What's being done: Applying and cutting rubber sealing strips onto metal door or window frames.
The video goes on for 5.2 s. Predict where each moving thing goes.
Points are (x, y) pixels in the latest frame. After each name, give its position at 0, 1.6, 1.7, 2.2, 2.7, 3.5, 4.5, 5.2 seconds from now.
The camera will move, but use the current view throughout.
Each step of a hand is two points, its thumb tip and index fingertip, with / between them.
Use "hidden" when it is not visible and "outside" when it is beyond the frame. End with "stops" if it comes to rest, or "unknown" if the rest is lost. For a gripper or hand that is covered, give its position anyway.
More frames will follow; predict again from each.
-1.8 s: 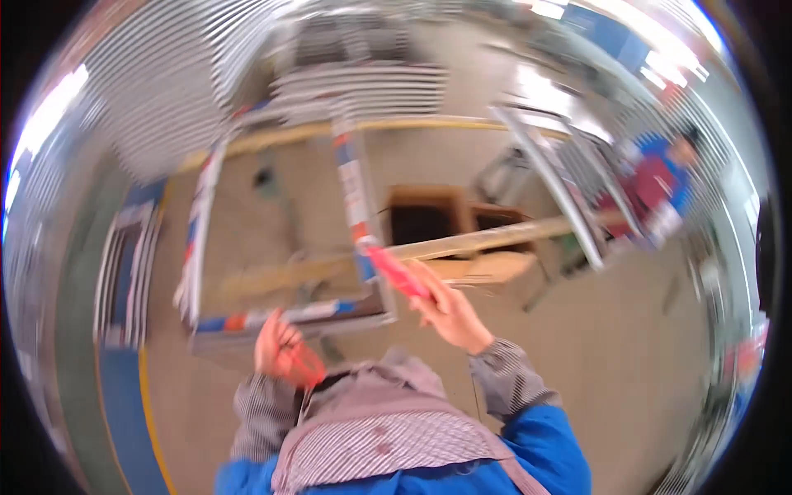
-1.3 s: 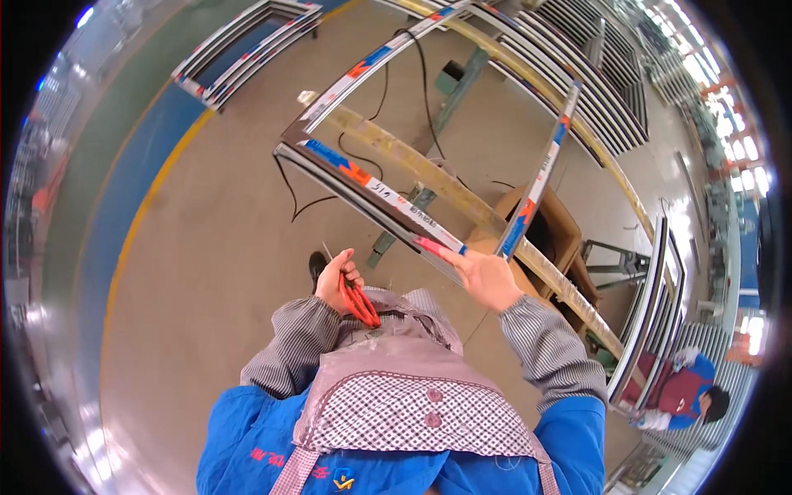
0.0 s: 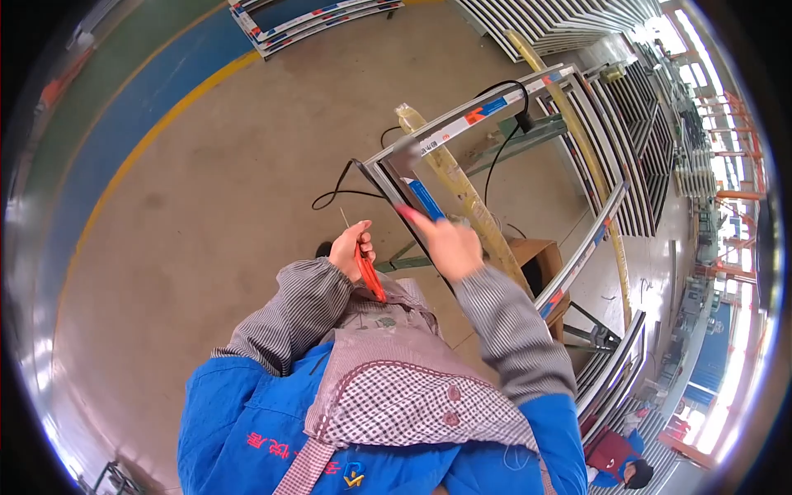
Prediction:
red double-wheel roller tool: (415, 220) (474, 361) (470, 342) (446, 349) (418, 359) (419, 358) (405, 356) (409, 352)
orange-handled scissors: (365, 265) (311, 181) (340, 178) (447, 182) stops
metal window frame with colorful tape: (507, 198) (507, 198) (518, 200) (525, 196) stops
left hand: (363, 223)/(368, 224) (333, 142)/(345, 139) (371, 136)/(378, 135) (452, 187)/(452, 180) stops
right hand: (440, 238)/(414, 213) (469, 380)/(476, 371) (458, 365)/(465, 361) (433, 358)/(438, 357) (407, 371)/(408, 370) (410, 373)/(411, 370) (394, 365)/(398, 365) (395, 357)/(397, 358)

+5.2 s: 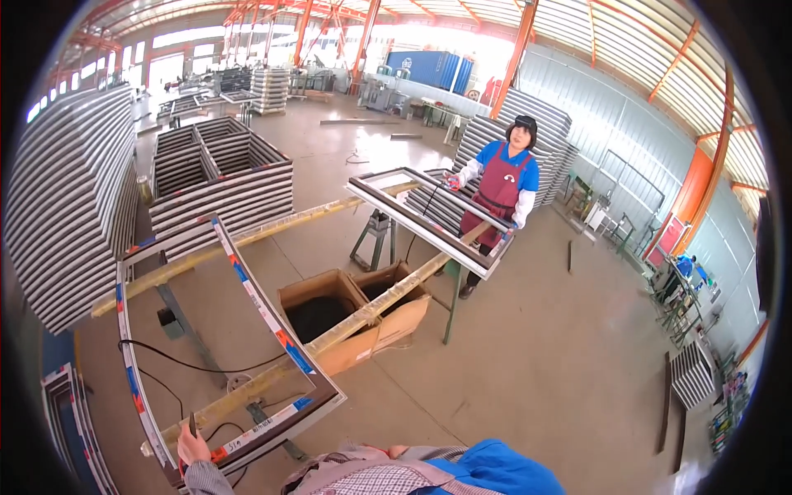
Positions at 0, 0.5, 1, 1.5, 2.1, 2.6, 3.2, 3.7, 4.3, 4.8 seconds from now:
red double-wheel roller tool: (376, 447) (373, 444) (383, 459) (402, 439) (353, 454) (346, 448) (302, 482) (304, 477) outside outside
orange-handled scissors: (192, 433) (190, 430) (212, 442) (188, 452) (189, 451) (191, 449) (191, 456) (198, 446) (199, 450) (192, 455)
left hand: (194, 429)/(190, 427) (195, 427)/(190, 425) (218, 438)/(212, 431) (196, 452)/(192, 444) (194, 452)/(193, 447) (196, 450)/(195, 444) (195, 456)/(193, 446) (198, 450)/(196, 444) (202, 450)/(200, 443) (194, 457)/(193, 447)
right hand: (383, 459)/(387, 454) (378, 457)/(388, 457) (380, 463)/(390, 471) (398, 446)/(391, 449) (359, 450)/(345, 455) (339, 450)/(334, 447) (305, 471)/(295, 478) (295, 483)/(289, 490) outside outside

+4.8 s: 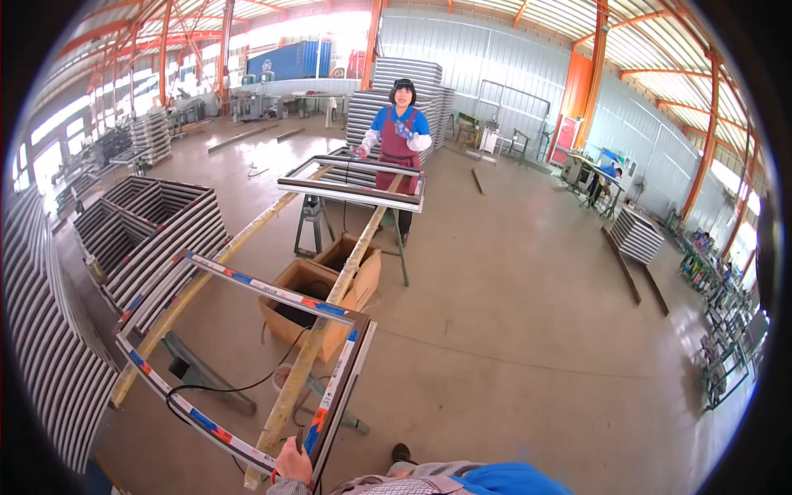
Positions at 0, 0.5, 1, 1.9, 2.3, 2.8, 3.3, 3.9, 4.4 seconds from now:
red double-wheel roller tool: (403, 447) (403, 466) (455, 445) outside (371, 477) (277, 454) (282, 466) stops
orange-handled scissors: (298, 448) (298, 445) (299, 463) outside outside outside outside outside outside
black rubber sealing strip: (177, 389) (177, 389) (177, 389) (177, 389) (177, 389) (177, 389) (177, 389) (192, 428) (191, 432)
left hand: (302, 449)/(294, 441) (303, 443)/(298, 437) (304, 460)/(296, 455) (242, 475)/(239, 470) (231, 471)/(235, 468) outside (249, 490)/(253, 487) (269, 475)/(275, 471) (268, 491)/(274, 484)
right hand: (394, 466)/(395, 460) (410, 477)/(409, 473) (448, 466)/(448, 461) (440, 492)/outside (376, 490)/(378, 487) (293, 461)/(294, 454) (308, 485)/(312, 471) outside outside

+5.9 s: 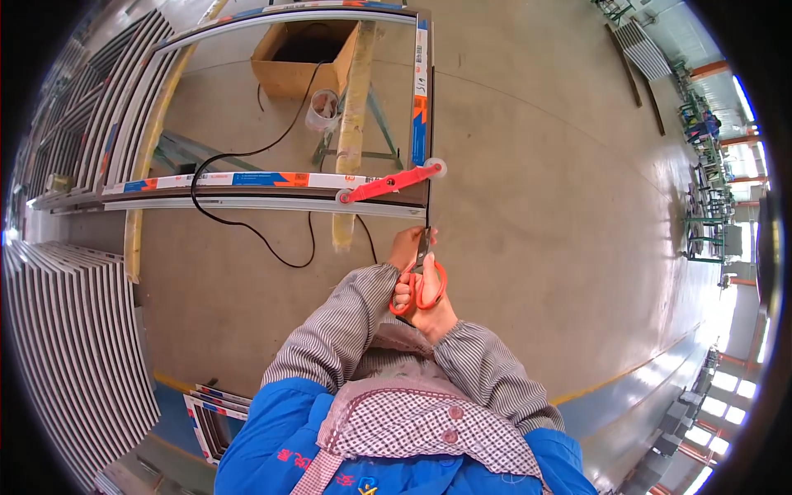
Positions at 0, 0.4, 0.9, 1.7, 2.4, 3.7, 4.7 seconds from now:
orange-handled scissors: (420, 272) (418, 271) (418, 271) (486, 254) (465, 254) (450, 262) (352, 266)
black rubber sealing strip: (229, 223) (230, 218) (230, 216) (247, 222) (261, 241) stops
left hand: (427, 233)/(434, 234) (430, 235)/(436, 235) (432, 236)/(435, 237) (425, 236)/(428, 226) (427, 228)/(427, 220) (421, 217)/(425, 219) (394, 224)/(388, 215)
right hand: (430, 254)/(406, 281) (431, 250)/(405, 274) (427, 251)/(407, 277) (484, 249)/(490, 272) (458, 249)/(470, 271) (423, 200)/(428, 209) (421, 225)/(425, 228)

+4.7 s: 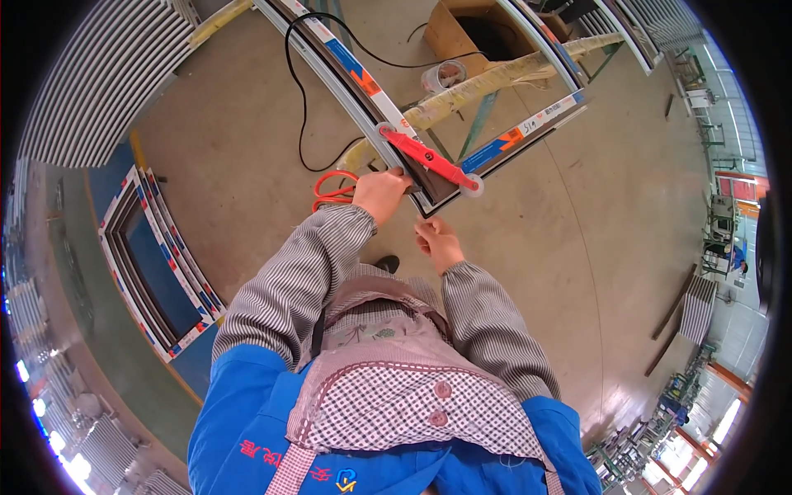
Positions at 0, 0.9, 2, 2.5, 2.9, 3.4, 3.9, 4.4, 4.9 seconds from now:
red double-wheel roller tool: (429, 158) (429, 158) (429, 158) (418, 157) (434, 204) (430, 212) (395, 153) (390, 142) (346, 79)
orange-handled scissors: (339, 191) (349, 228) hidden (380, 226) (324, 180) (344, 155) (319, 127) (300, 87) (273, 50)
black rubber sealing strip: (301, 93) (299, 92) (299, 99) (366, 191) (330, 145) (325, 96) (290, 74) (295, 44) (261, 21)
left hand: (401, 197)/(405, 186) (408, 206)/(404, 201) (424, 205)/(416, 214) (335, 182)/(352, 186) (301, 124)/(305, 129) (348, 92)/(349, 99) (330, 71)/(330, 75) (297, 42)/(297, 41) (271, 19)/(262, 18)
right hand: (420, 221)/(419, 227) (427, 224)/(424, 230) (432, 214)/(428, 224) (462, 193)/(449, 158) (466, 236)/(448, 205) (462, 229)/(447, 210) (432, 172)/(419, 162) (412, 152)/(402, 147) (369, 95)/(348, 84)

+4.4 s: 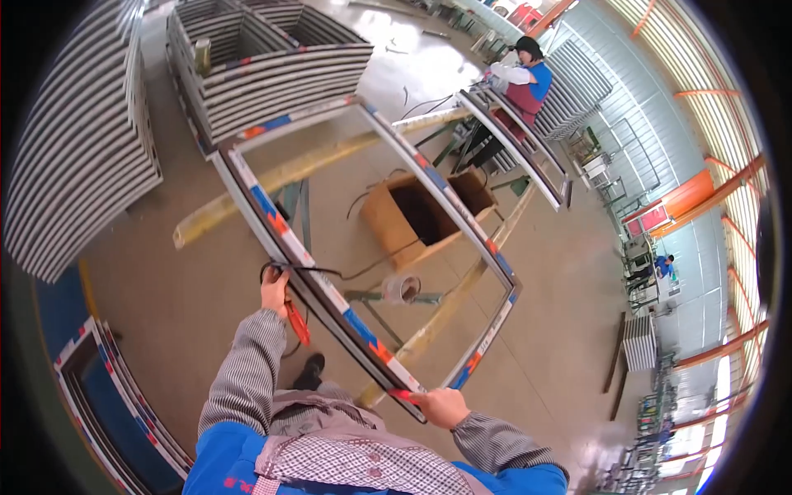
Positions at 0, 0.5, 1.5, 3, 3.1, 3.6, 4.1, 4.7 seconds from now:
red double-wheel roller tool: (407, 396) (372, 357) (314, 296) (232, 181) (225, 168) (218, 151) (349, 338) (374, 460)
orange-handled scissors: (295, 319) (258, 268) (217, 269) (201, 166) (203, 167) (199, 198) (155, 211) (270, 321)
black rubber sealing strip: (278, 265) (241, 227) (219, 241) (231, 135) (231, 134) (235, 156) (257, 176) (257, 176)
left hand: (286, 271)/(282, 265) (252, 229)/(240, 220) (196, 226)/(202, 230) (211, 115)/(216, 126) (213, 116)/(219, 130) (220, 141)/(222, 158) (189, 182)/(192, 189) (282, 273)/(281, 278)
right hand: (418, 396)/(408, 390) (385, 361)/(364, 350) (341, 310)/(326, 302) (245, 183)/(240, 180) (238, 174)/(233, 171) (228, 159)/(226, 155) (368, 360)/(355, 345) (375, 476)/(382, 464)

